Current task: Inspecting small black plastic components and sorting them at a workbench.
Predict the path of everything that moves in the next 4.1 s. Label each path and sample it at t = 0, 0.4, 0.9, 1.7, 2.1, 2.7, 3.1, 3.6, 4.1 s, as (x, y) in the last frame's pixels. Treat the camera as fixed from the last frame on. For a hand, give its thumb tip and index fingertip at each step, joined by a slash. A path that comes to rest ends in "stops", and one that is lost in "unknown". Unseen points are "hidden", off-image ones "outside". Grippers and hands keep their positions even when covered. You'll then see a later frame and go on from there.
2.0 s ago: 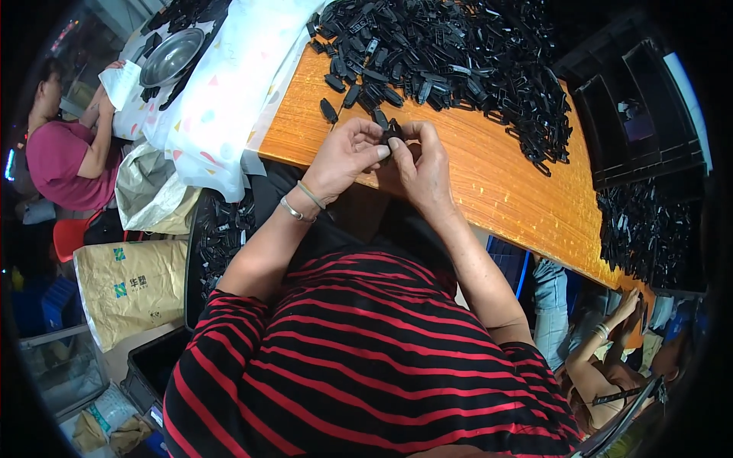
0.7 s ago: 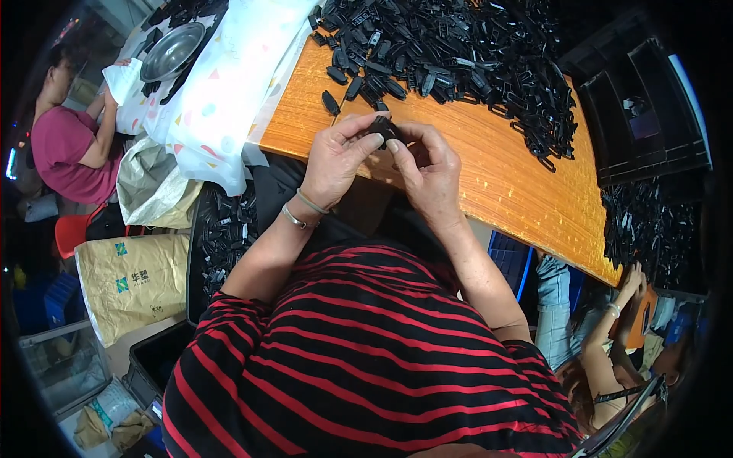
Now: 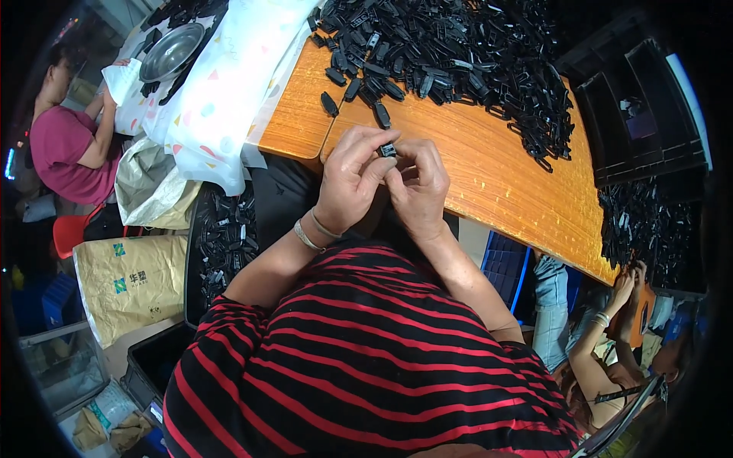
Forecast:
black oval plastic clip body: (387, 150) (383, 177) hidden hidden hidden hidden hidden hidden hidden
black oval plastic clip body: (329, 104) (329, 104) (329, 104) (350, 118) (363, 130) (373, 136) (377, 136) (391, 140) (387, 133)
black plastic loop frame: hidden hidden hidden hidden hidden hidden (445, 122) (405, 135) (398, 136)
left hand: (387, 157)/(393, 132) (382, 161)/(389, 168) (255, 194)/(254, 182) (339, 118)/(343, 108) (356, 129)/(353, 120) (367, 145)/(359, 135) (378, 139)/(380, 128) (385, 143)/(391, 129) (382, 142)/(384, 123)
right hand: (388, 162)/(397, 143) (368, 178)/(377, 145) (493, 139)/(501, 127) (474, 132)/(469, 110) (461, 151)/(458, 139) (446, 159)/(445, 148) (449, 131)/(446, 107) (410, 145)/(416, 126) (398, 149)/(402, 134)

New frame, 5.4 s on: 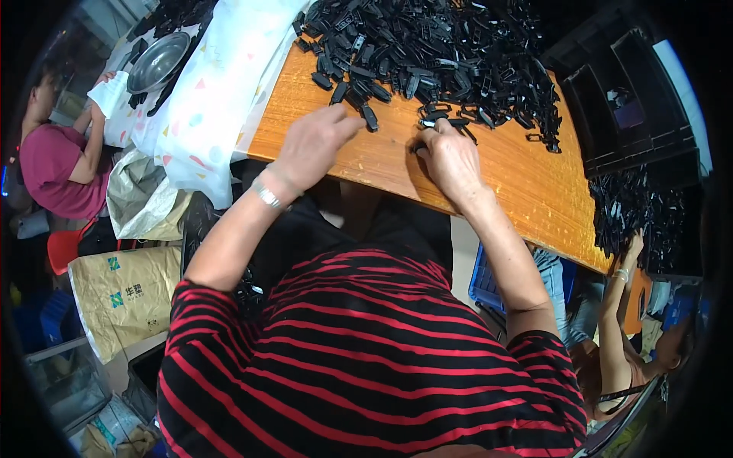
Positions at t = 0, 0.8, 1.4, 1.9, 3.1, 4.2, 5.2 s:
black oval plastic clip body: (369, 118) (392, 135) (391, 140) (370, 176) hidden hidden hidden
black plastic loop frame: (418, 145) (412, 134) (401, 144) hidden hidden hidden hidden
black oval plastic clip body: (339, 93) (339, 93) (339, 93) (339, 93) hidden (374, 126) hidden
black plastic loop frame: hidden hidden hidden hidden (422, 129) (386, 129) hidden
left hand: (342, 136)/(352, 126) (385, 136)/(388, 124) (386, 150)/(393, 131) (370, 154)/(378, 166) (333, 93)/(341, 85) (372, 136)/(371, 120) (258, 198)/(255, 190)
right hand: (423, 152)/(425, 137) (412, 145)/(417, 128) (399, 154)/(405, 140) (349, 185)/(369, 155) (432, 148)/(435, 133) (387, 140)/(393, 128) (419, 129)/(422, 120)

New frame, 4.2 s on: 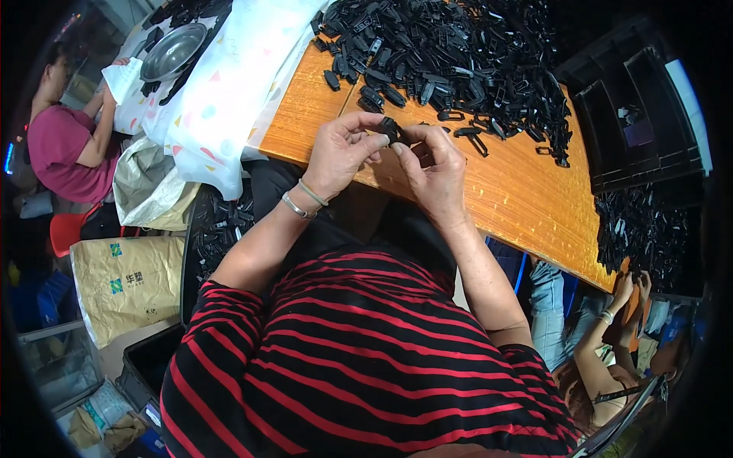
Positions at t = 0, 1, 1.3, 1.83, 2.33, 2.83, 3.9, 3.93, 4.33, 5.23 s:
black oval plastic clip body: (370, 105) (370, 105) (370, 105) (375, 98) (377, 122) (386, 127) hidden hidden hidden hidden
black plastic loop frame: hidden hidden hidden (446, 127) (399, 127) (398, 132) hidden hidden hidden hidden
black oval plastic clip body: (372, 95) (372, 95) (372, 95) (372, 95) (372, 95) (372, 95) (372, 95) (372, 95) (380, 100) (383, 123)
black plastic loop frame: hidden hidden (428, 137) (432, 140) hidden hidden (426, 140) (428, 141) (426, 139) (406, 124)
left hand: (384, 140)/(384, 124) (265, 194)/(263, 187) (350, 124)/(354, 112) (380, 104)/(358, 102) (375, 126)/(376, 117) (383, 135)/(384, 122) (299, 150)/(299, 135) (312, 141)/(313, 125) (374, 104)/(381, 92) (390, 132)/(395, 111)
right hand: (398, 145)/(405, 133) (431, 136)/(434, 127) (443, 139)/(445, 128) (444, 138)/(459, 126) (401, 140)/(406, 126) (395, 143)/(403, 129) (413, 154)/(419, 133) (417, 151)/(423, 130) (433, 146)/(430, 130) (407, 136)/(414, 121)

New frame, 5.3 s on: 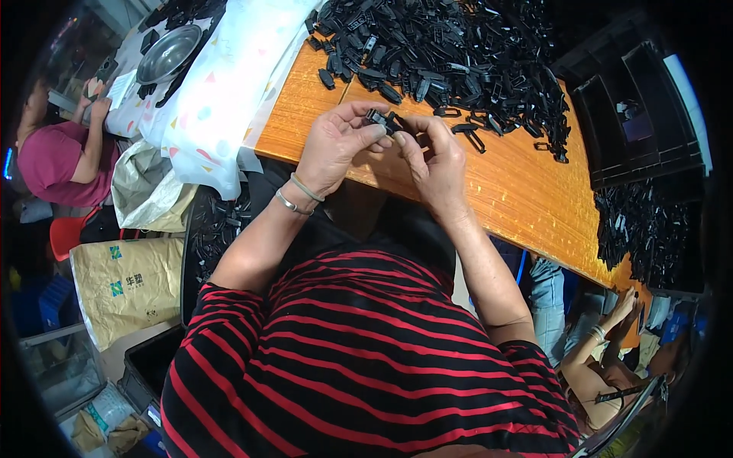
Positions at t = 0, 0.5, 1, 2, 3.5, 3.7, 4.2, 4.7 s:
black oval plastic clip body: (326, 78) (326, 78) (326, 78) (326, 78) (374, 121) (376, 122) (371, 137) (371, 172)
black plastic loop frame: (451, 170) (451, 170) (451, 170) (451, 170) (396, 120) (393, 123) (382, 142) hidden
left hand: (381, 129)/(385, 110) (371, 128)/(373, 114) (374, 136)/(374, 118) (304, 194)/(303, 203) (367, 121)/(372, 108) (369, 125)/(374, 111) (372, 147)/(375, 127) (366, 151)/(376, 159)
right hand: (398, 135)/(405, 122) (398, 136)/(403, 121) (389, 145)/(393, 129) (360, 197)/(363, 173) (396, 133)/(401, 116) (391, 136)/(396, 119) (378, 158)/(383, 138) (350, 181)/(359, 145)

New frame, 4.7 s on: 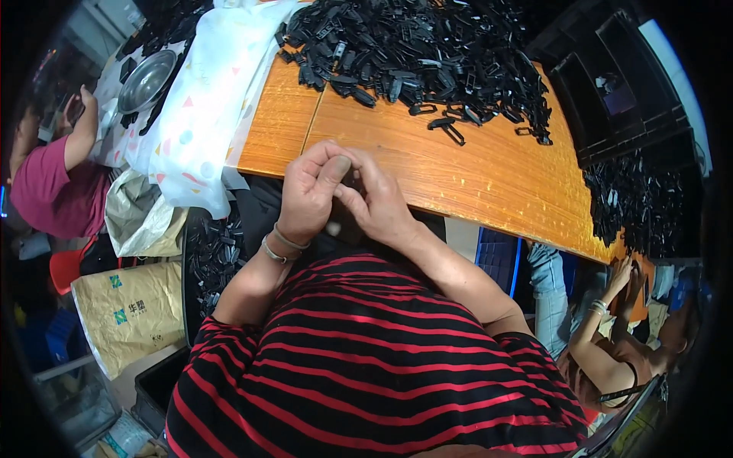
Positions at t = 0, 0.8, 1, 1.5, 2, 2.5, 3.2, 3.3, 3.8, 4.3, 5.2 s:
black oval plastic clip body: hidden hidden hidden (318, 94) (353, 121) (357, 126) (326, 181) hidden hidden hidden hidden
black plastic loop frame: hidden (440, 124) (437, 120) (411, 152) (369, 116) (368, 128) hidden hidden hidden hidden hidden
black plastic loop frame: hidden hidden hidden hidden hidden hidden hidden hidden (428, 117) (410, 100) (375, 122)
left hand: (344, 158)/(355, 164) (299, 105)/(301, 93) (304, 79)/(313, 66) (313, 101)/(303, 93) (349, 124)/(351, 107) (354, 134)/(354, 116) (321, 161)/(331, 178) (297, 186)/(298, 200) (342, 133)/(351, 123) (362, 132)/(353, 127) (358, 129)/(359, 113)
right hand: (334, 188)/(338, 152) (446, 132)/(451, 121) (441, 132)/(443, 120) (414, 156)/(422, 144) (370, 127)/(373, 113) (366, 139)/(368, 123) (317, 195)/(325, 171) (316, 205)/(324, 185) (434, 123)/(432, 111) (409, 115)/(411, 95) (376, 131)/(379, 114)

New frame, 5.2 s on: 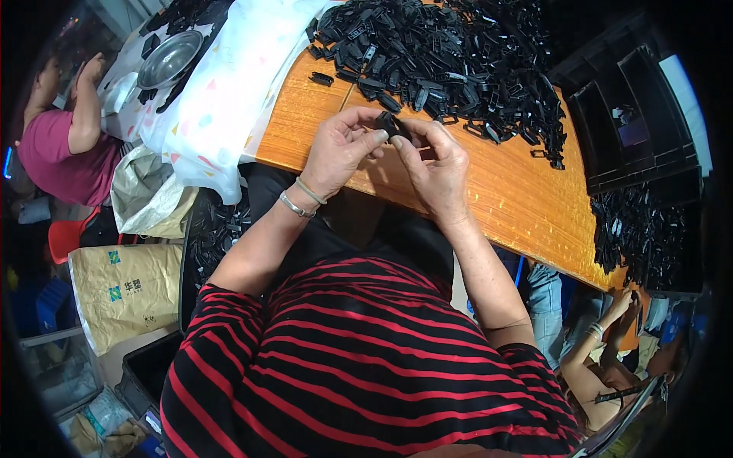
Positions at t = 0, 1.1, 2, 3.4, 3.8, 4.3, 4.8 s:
black oval plastic clip body: (385, 124) (338, 183) hidden hidden hidden hidden hidden
black oval plastic clip body: (322, 79) (322, 79) (322, 79) (390, 119) (389, 125) (377, 159) hidden
left hand: (382, 134)/(384, 118) (337, 163)/(347, 175) (285, 215)/(280, 209) (383, 126)/(386, 109) (383, 135)/(388, 118) (372, 135)/(382, 150) (275, 175)/(274, 164)
right hand: (399, 138)/(404, 121) (329, 197)/(343, 173) (360, 190)/(356, 169) (403, 134)/(410, 120) (394, 140)/(402, 127) (353, 170)/(375, 143) (464, 140)/(468, 127)

